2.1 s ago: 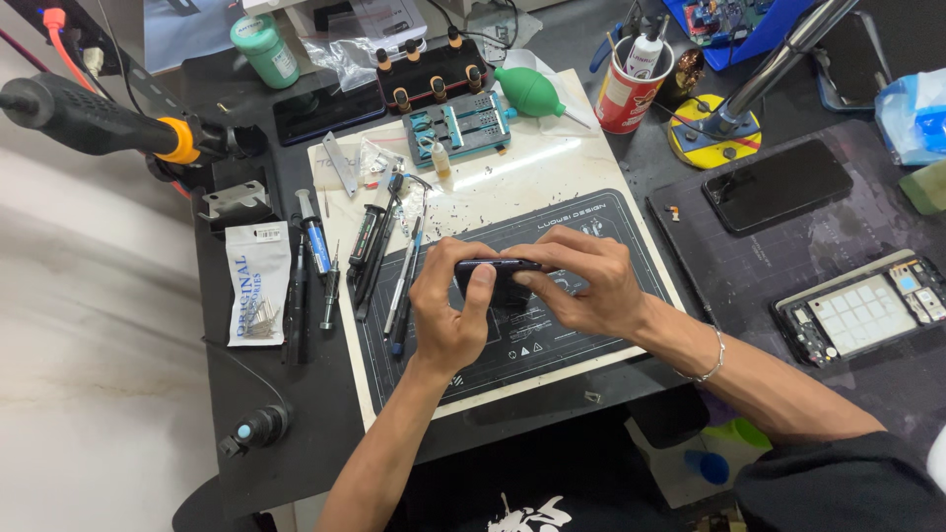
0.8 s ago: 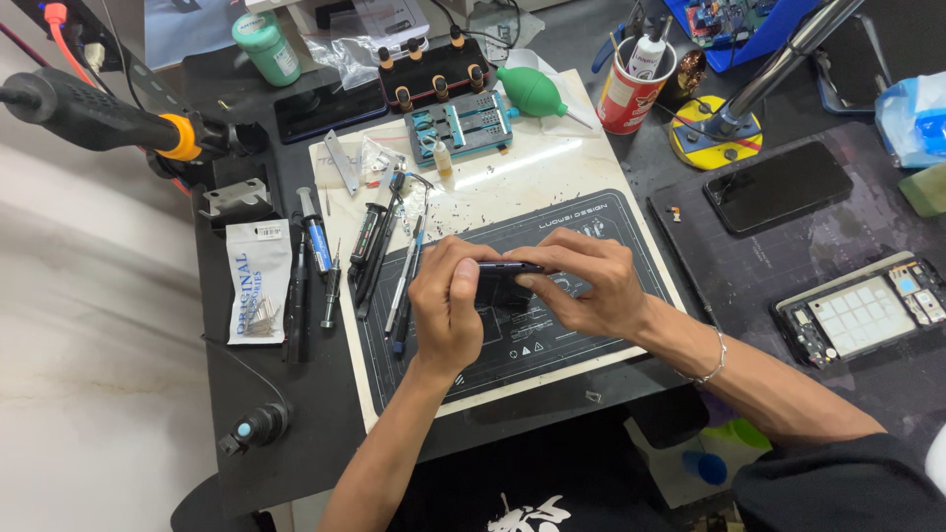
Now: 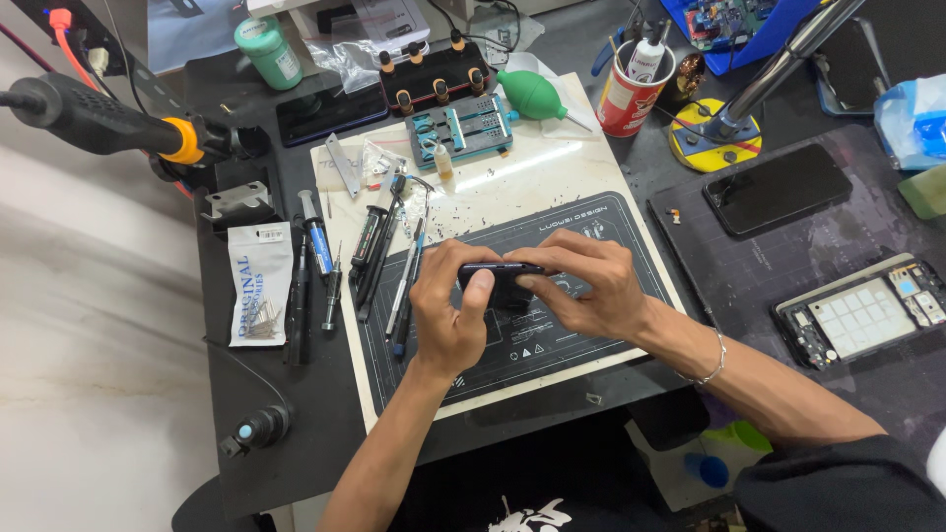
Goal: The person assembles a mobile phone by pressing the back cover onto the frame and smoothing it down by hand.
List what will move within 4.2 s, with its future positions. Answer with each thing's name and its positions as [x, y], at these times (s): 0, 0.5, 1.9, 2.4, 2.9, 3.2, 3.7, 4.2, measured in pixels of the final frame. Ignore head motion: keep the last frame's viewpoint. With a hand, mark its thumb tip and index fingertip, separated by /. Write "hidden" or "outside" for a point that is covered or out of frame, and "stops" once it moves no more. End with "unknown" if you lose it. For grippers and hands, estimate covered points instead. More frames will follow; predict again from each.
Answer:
left hand: [485, 270]/[491, 265] [483, 270]/[491, 255] [489, 268]/[484, 256] [487, 263]/[489, 258] [503, 265]/[492, 260] [492, 261]/[492, 261] [511, 259]/[497, 254] [468, 252]/[494, 245]

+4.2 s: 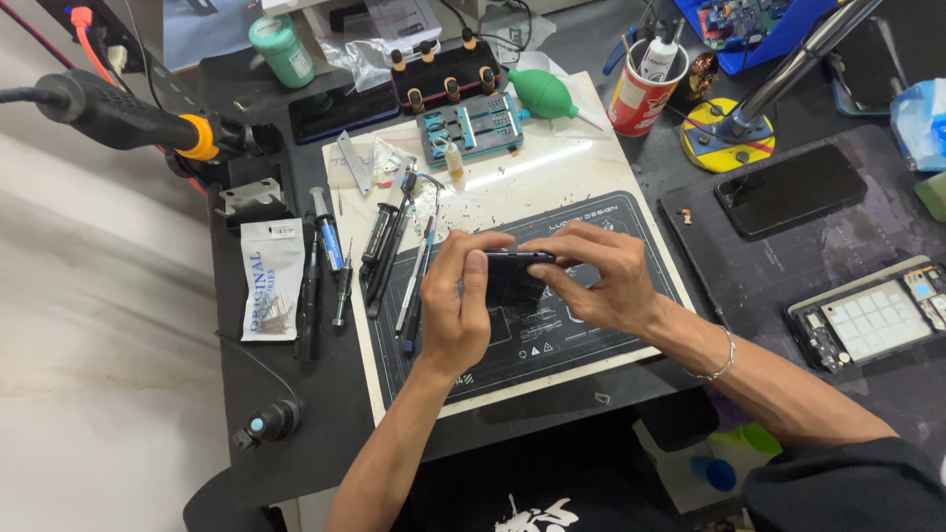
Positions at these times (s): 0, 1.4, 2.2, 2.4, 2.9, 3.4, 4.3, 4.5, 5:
left hand: [476, 252]/[502, 245] [466, 243]/[498, 247] [479, 242]/[503, 241] [480, 244]/[504, 241] [489, 252]/[486, 242] [481, 249]/[472, 246] [469, 241]/[466, 245] [472, 238]/[473, 248] [496, 247]/[491, 248]
right hand: [532, 270]/[525, 245] [537, 265]/[528, 243] [536, 266]/[524, 236] [538, 266]/[523, 234] [545, 267]/[521, 233] [540, 264]/[544, 258] [532, 260]/[523, 262] [532, 266]/[515, 245] [525, 265]/[515, 245]

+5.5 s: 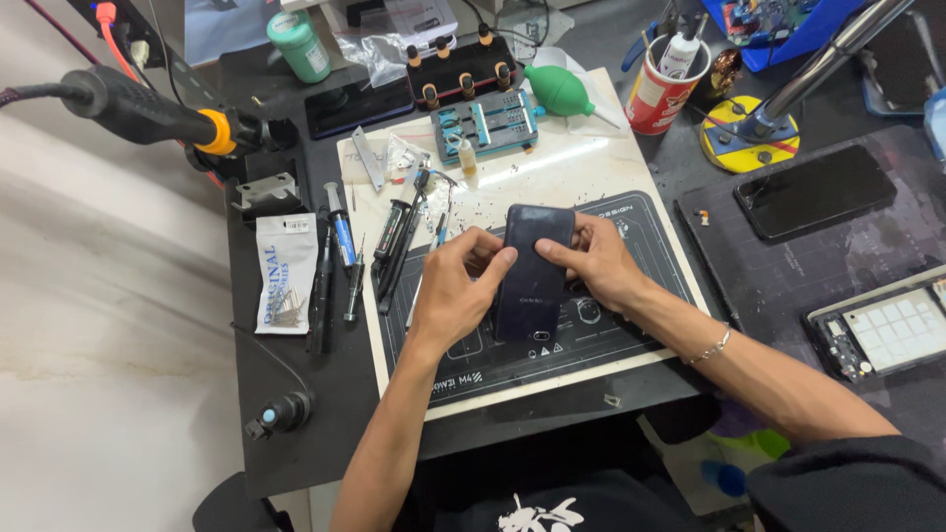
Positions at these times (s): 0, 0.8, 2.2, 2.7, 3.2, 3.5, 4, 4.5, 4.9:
dark purple smartphone: [534, 273] [533, 262] [536, 242] [533, 248] [539, 247] [537, 252] [527, 270] stops
left hand: [513, 252]/[502, 252] [509, 257]/[500, 258] [508, 253]/[497, 263] [505, 242]/[493, 270] [512, 262]/[507, 256] [508, 253]/[499, 245] [500, 232]/[488, 255] [507, 249]/[497, 248] [500, 237]/[494, 259]
right hand: [541, 247]/[535, 235] [546, 233]/[538, 222] [541, 251]/[539, 222] [537, 258]/[533, 228] [542, 253]/[539, 223] [540, 260]/[534, 233] [534, 279]/[528, 253] [533, 276]/[528, 251] [532, 285]/[526, 252]

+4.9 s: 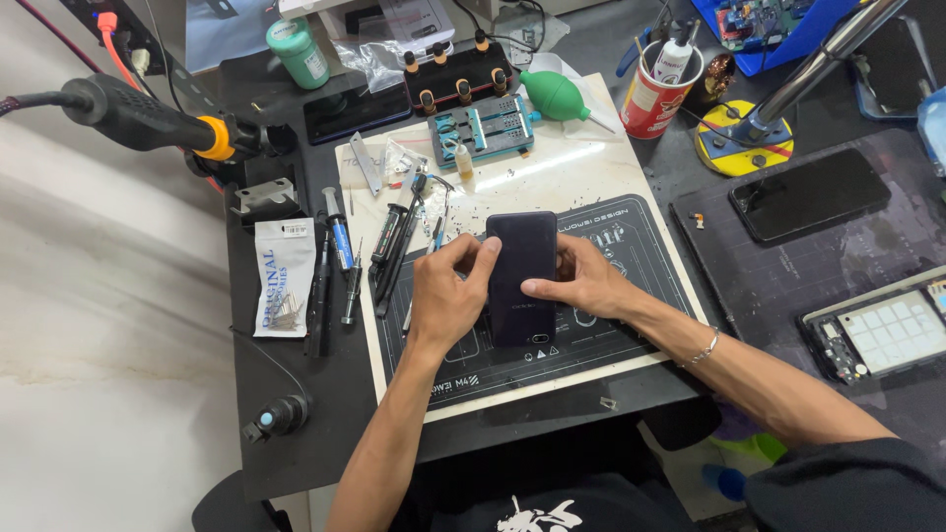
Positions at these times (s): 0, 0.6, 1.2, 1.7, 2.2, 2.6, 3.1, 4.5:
dark purple smartphone: [522, 279] [523, 281] [517, 289] [519, 291] [518, 291] [519, 290] [518, 290] [527, 311]
left hand: [496, 243]/[490, 265] [500, 245]/[493, 251] [496, 261]/[504, 247] [492, 255]/[501, 262] [493, 257]/[502, 261] [492, 254]/[499, 264] [494, 258]/[504, 260] [511, 262]/[492, 256]
right hand: [528, 290]/[522, 258] [530, 293]/[520, 258] [522, 301]/[517, 269] [522, 302]/[517, 271] [522, 302]/[517, 272] [523, 303]/[519, 273] [523, 302]/[518, 273] [526, 311]/[511, 283]

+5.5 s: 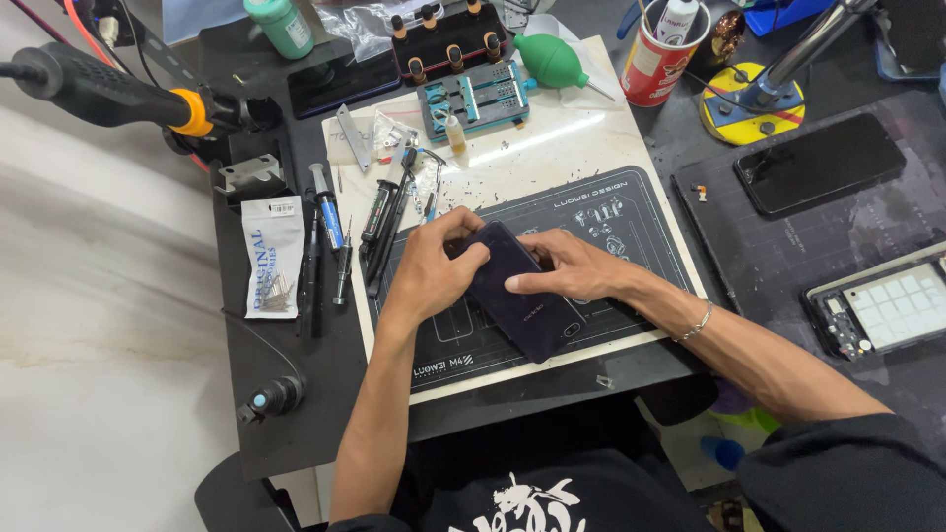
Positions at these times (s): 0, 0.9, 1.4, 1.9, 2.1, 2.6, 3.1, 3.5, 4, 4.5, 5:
left hand: [484, 248]/[481, 237] [481, 241]/[484, 248] [480, 236]/[483, 248] [479, 233]/[480, 251] [479, 235]/[480, 251] [476, 217]/[487, 242] [495, 237]/[490, 235] [497, 234]/[484, 244] [497, 230]/[488, 234] [499, 227]/[493, 229] [486, 235]/[488, 228]

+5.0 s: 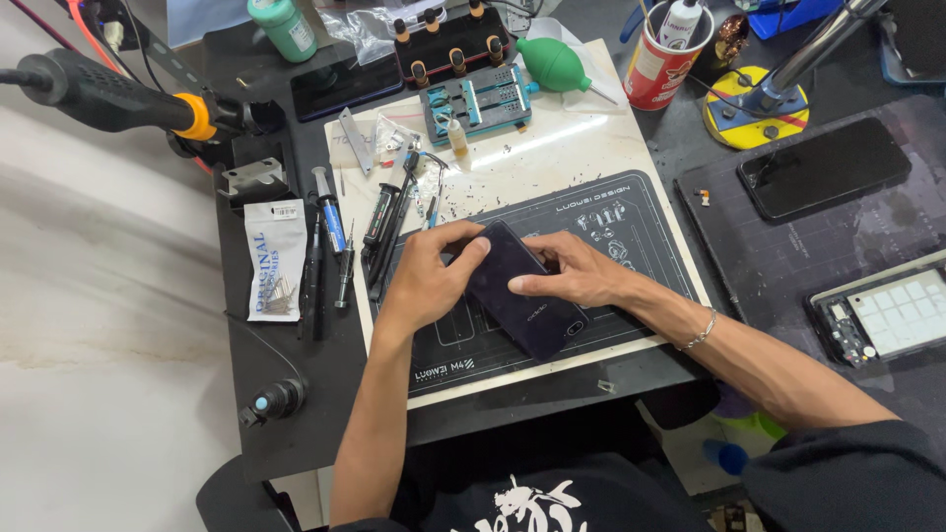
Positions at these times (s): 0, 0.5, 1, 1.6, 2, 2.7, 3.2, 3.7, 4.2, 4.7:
left hand: [487, 239]/[489, 233] [487, 236]/[488, 230] [487, 235]/[486, 237] [488, 238]/[489, 233] [494, 234]/[486, 246] [483, 244]/[488, 240] [486, 242]/[487, 245] [465, 214]/[473, 229] [492, 236]/[484, 241] [504, 246]/[486, 245]
right hand: [516, 289]/[502, 267] [515, 288]/[501, 270] [514, 293]/[508, 280] [519, 289]/[505, 272] [514, 296]/[518, 289] [519, 289]/[505, 274] [518, 293]/[508, 280] [514, 294]/[513, 285] [515, 297]/[515, 288] [513, 290]/[509, 277]

